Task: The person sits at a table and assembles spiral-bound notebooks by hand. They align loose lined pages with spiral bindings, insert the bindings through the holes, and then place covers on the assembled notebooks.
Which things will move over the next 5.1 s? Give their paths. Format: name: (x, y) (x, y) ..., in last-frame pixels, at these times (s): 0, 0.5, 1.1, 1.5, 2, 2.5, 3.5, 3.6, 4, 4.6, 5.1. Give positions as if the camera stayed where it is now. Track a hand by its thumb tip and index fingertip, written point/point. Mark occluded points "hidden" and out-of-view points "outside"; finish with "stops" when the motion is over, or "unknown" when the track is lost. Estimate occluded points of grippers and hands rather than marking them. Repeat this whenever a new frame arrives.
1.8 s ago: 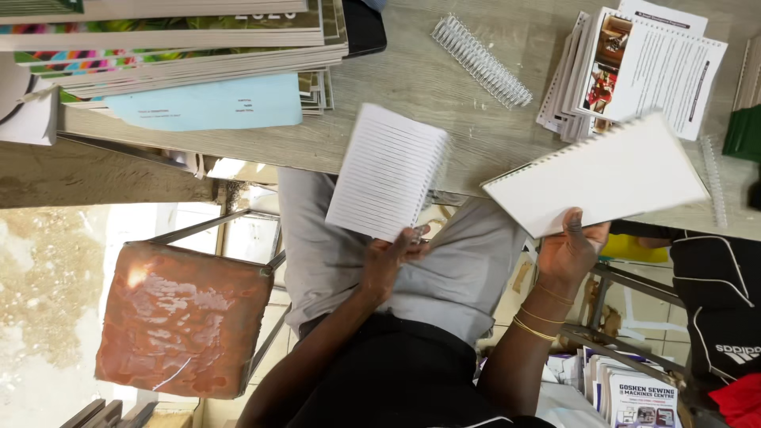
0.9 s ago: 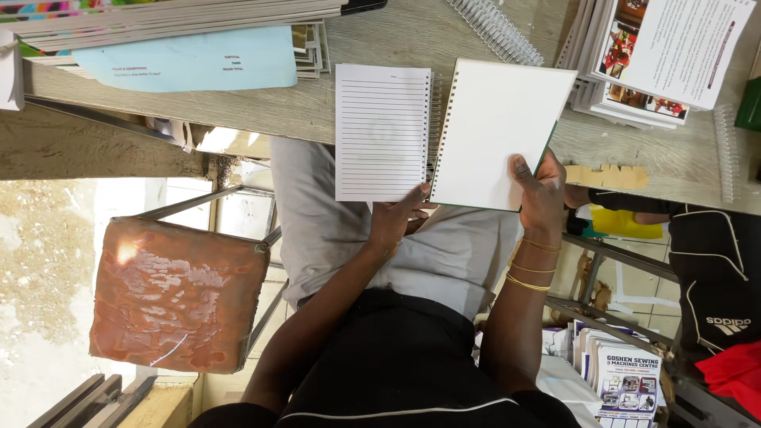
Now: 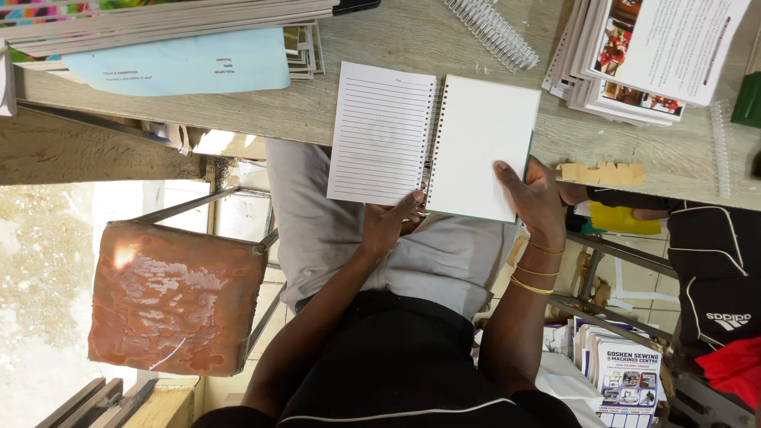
left hand: (417, 198)/(411, 195) (415, 198)/(410, 197) (409, 200)/(402, 194) (406, 195)/(402, 194) (411, 186)/(398, 181) (413, 190)/(396, 174) (437, 88)/(437, 71) (432, 90)/(432, 76) (436, 98)/(429, 84) (432, 94)/(431, 85) (436, 95)/(441, 76)
right hand: (508, 167)/(509, 169) (498, 161)/(499, 159) (498, 171)/(504, 172) (504, 180)/(506, 184) (496, 180)/(499, 182) (494, 182)/(500, 183) (486, 171)/(492, 157) (487, 172)/(493, 160) (486, 172)/(492, 166) (483, 171)/(491, 163) (484, 172)/(491, 159)

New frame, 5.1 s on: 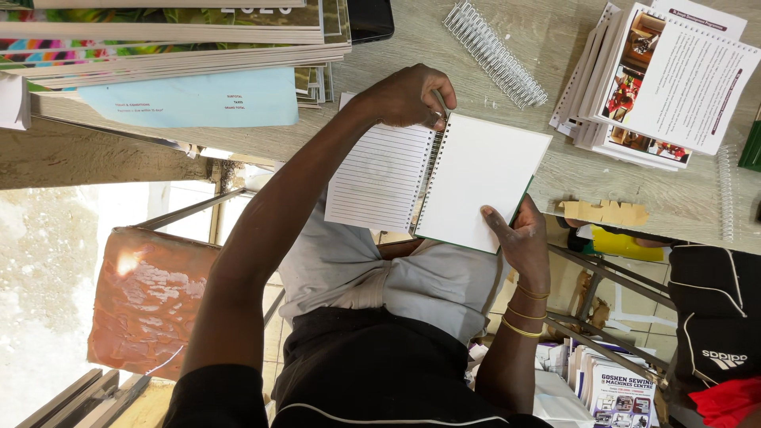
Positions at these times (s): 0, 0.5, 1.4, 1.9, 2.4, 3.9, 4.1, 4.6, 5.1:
lined notebook pages with wire binding: (380, 169) (379, 167) (377, 167) (378, 166) (420, 168) (420, 179) (420, 180) (422, 182) (416, 180)
left hand: (443, 130)/(449, 111) (447, 137)/(444, 122) (413, 259)/(410, 267) (418, 221)/(398, 200) (444, 259)/(441, 223) (385, 219)/(372, 193) (385, 220)/(371, 195) (392, 223)/(379, 203) (398, 217)/(389, 210)
right hand: (487, 208)/(495, 194) (486, 206)/(494, 197) (487, 206)/(502, 204) (486, 206)/(496, 201) (483, 218)/(505, 188) (469, 215)/(466, 222) (461, 219)/(461, 222) (438, 219)/(447, 241) (430, 214)/(428, 237)

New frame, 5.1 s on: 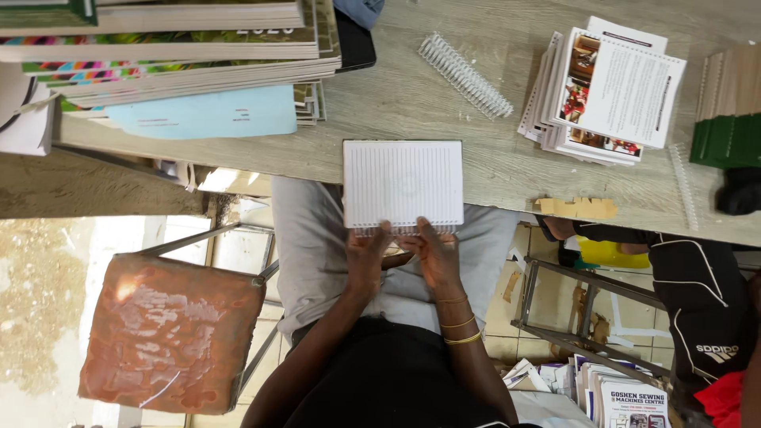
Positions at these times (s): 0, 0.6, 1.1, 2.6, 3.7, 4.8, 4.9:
lined notebook pages with wire binding: (403, 185) (415, 236) outside outside hidden hidden hidden
stack of punched lined pages with printed front sheet: (617, 88) (617, 88) (617, 88) (623, 81) (433, 194) (421, 188) (421, 188)
left hand: (389, 221)/(380, 217) (390, 190)/(391, 170) (372, 141)/(379, 140) (376, 148)/(384, 146) (401, 204)/(406, 204) (381, 223)/(405, 223) (380, 224)/(406, 224)
right hand: (418, 219)/(419, 240) (460, 263)/(449, 248) outside (554, 125)/(572, 83) (433, 245)/(416, 238) (469, 180)/(454, 173) (467, 180)/(453, 173)

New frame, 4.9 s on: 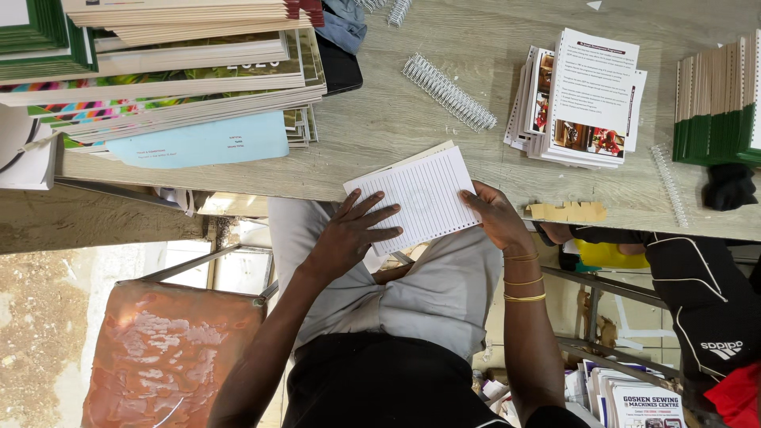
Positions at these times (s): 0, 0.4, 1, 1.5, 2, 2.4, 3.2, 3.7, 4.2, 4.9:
stack of punched lined pages with printed front sheet: (414, 199) (418, 197) (386, 194) (390, 197) (395, 248) (448, 160) (396, 190) (424, 171) (424, 169) (429, 159)
left hand: (377, 236)/(401, 234) (384, 231)/(402, 229) (352, 225)/(354, 217) (362, 232)/(362, 223) (373, 234)/(366, 209) (411, 169)/(404, 132) (404, 225)/(416, 206) (369, 154)/(372, 159) (386, 158)/(385, 133) (389, 149)/(391, 138)
right hand: (457, 188)/(443, 182) (470, 189)/(453, 181) (432, 248)/(420, 263) (416, 224)/(407, 222) (421, 242)/(411, 223) (463, 172)/(473, 143) (450, 200)/(446, 188) (478, 176)/(480, 155) (454, 177)/(467, 142) (476, 167)/(480, 155)

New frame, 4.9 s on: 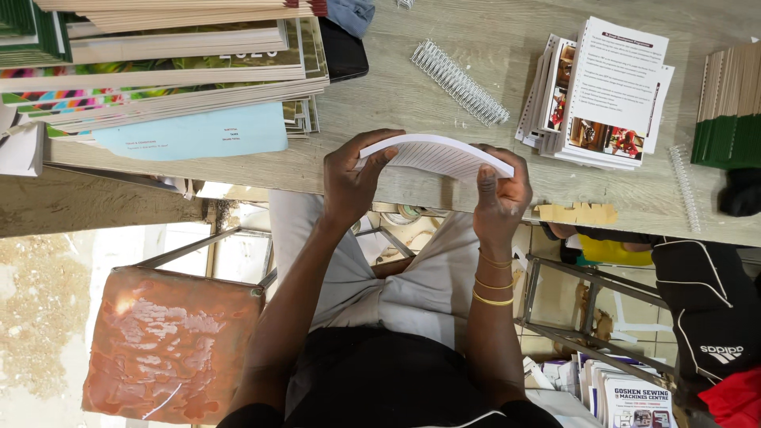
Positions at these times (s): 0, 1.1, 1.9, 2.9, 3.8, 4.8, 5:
stack of punched lined pages with printed front sheet: (436, 155) (439, 162) (403, 180) stops
white wire binding coil: (460, 83) (460, 83) (460, 83) (444, 69) (442, 89) stops
white wire binding coil: hidden hidden hidden hidden (466, 59) (433, 73) (433, 73)
white wire binding coil: hidden hidden hidden hidden (488, 70) (495, 34) (494, 30)
left hand: (395, 146)/(397, 134) (387, 155)/(389, 161) (352, 208)/(362, 208) (353, 211)/(361, 210) (354, 211)/(358, 222) stops
right hand: (487, 168)/(491, 154) (484, 174)/(478, 168) (449, 175)/(442, 166) (441, 89)/(454, 67) (501, 23)/(500, 19) (528, 2)/outside (545, 10)/(550, 19)

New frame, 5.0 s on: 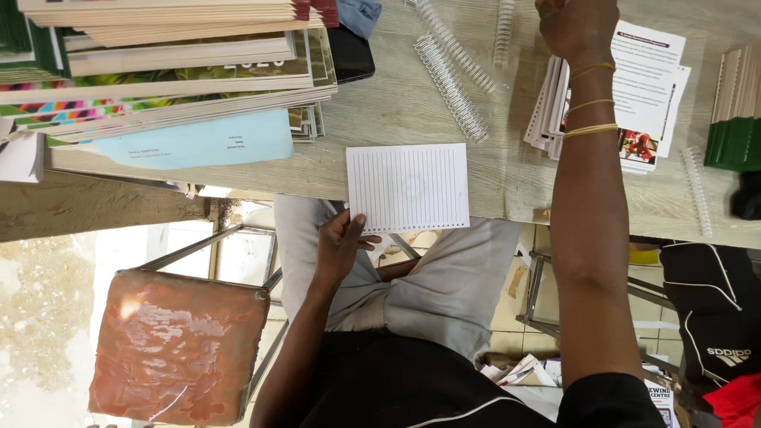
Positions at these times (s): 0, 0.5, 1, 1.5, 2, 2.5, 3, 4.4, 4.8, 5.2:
stack of punched lined pages with printed front sheet: (408, 188) (414, 186) (423, 181) (418, 188) (405, 197) (403, 211) (455, 163) (450, 141) (438, 146) (440, 160)
white wire binding coil: (504, 30) (489, 34) (438, 230) (501, 203) (511, 131) (498, 138) stops
left hand: (363, 216)/(367, 225) (367, 218)/(373, 208) (371, 215)/(378, 213) (378, 218)/(383, 212) (362, 225)/(368, 222) (356, 232)/(363, 227) (385, 169)/(389, 160) (390, 141)/(397, 138) (379, 145)/(386, 141) (404, 158)/(400, 133)
right hand: (556, 8)/(562, 17) (496, 7)/(510, 19) (423, 227)/(426, 236) (512, 178)/(496, 198) (511, 153)/(531, 144) (475, 231)/(457, 248) (501, 188)/(506, 169) (502, 157)/(489, 155) (486, 156)/(478, 147) (484, 171)/(513, 136)

